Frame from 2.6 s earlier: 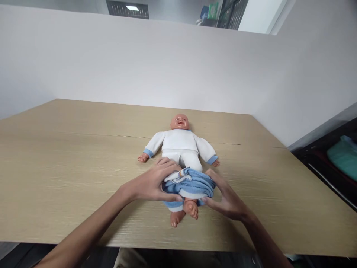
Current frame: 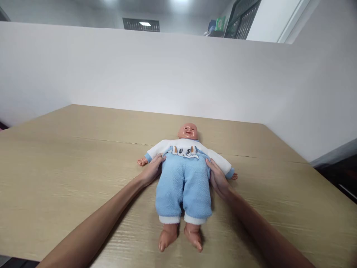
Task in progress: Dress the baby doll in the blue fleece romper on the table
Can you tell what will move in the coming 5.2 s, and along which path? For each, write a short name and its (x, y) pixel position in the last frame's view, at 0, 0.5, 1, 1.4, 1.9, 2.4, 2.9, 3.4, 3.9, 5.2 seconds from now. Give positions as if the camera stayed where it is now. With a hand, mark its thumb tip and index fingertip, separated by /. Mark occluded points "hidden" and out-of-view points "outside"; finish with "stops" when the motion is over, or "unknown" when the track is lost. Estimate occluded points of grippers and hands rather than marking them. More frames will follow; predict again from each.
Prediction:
right hand: (205, 159)/(202, 155) (205, 164)/(200, 158) (204, 162)/(200, 155) (203, 162)/(201, 159) (205, 156)/(204, 160) (205, 162)/(201, 160) (206, 158)/(203, 157) (205, 164)/(205, 169) (207, 158)/(203, 154) (164, 148)/(162, 146)

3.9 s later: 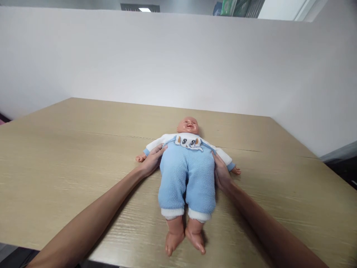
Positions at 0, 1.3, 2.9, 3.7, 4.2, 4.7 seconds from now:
blue fleece romper: (187, 173) (187, 178) stops
left hand: (169, 147)/(174, 145) (164, 144)/(165, 142) (160, 140)/(160, 142) (165, 137)/(164, 138) unknown
right hand: (211, 152)/(206, 148) (166, 141)/(163, 140) (170, 145)/(167, 145) (175, 140)/(171, 139) (179, 138)/(176, 138) (180, 137)/(178, 138)

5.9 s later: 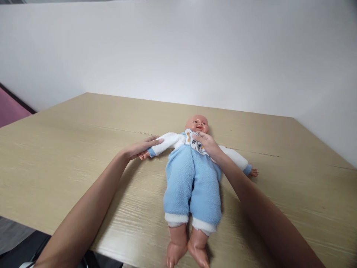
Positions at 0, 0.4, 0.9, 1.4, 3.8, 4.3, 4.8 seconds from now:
left hand: (163, 141)/(163, 143) (158, 140)/(157, 145) (159, 139)/(156, 143) (159, 136)/(158, 135) (207, 136)/(205, 137) (209, 140)/(209, 137) (211, 136)/(207, 136)
right hand: (192, 135)/(190, 135) (198, 137)/(199, 136) (237, 172)/(242, 157) (241, 173)/(246, 160) unknown

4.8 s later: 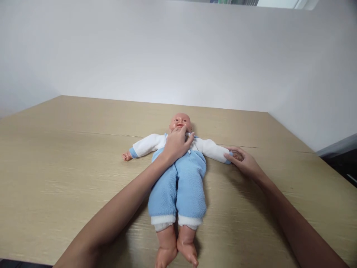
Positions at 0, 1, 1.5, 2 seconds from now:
left hand: (194, 134)/(190, 134) (158, 149)/(159, 153) (156, 145)/(156, 143) (207, 159)/(210, 141)
right hand: (226, 155)/(226, 151) (203, 151)/(203, 156) (216, 159)/(218, 150) (217, 160)/(224, 153)

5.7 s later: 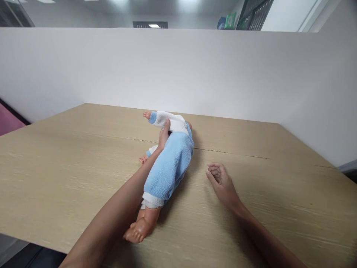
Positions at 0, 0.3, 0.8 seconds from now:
baby doll in white top: (177, 144) (181, 146) (191, 153)
blue fleece romper: (171, 164) (175, 167) (187, 175)
left hand: (170, 118)/(178, 120) (178, 119)/(181, 120) (203, 131)/(202, 129)
right hand: (207, 170)/(209, 167) (206, 171)/(208, 168) (221, 162)/(213, 157)

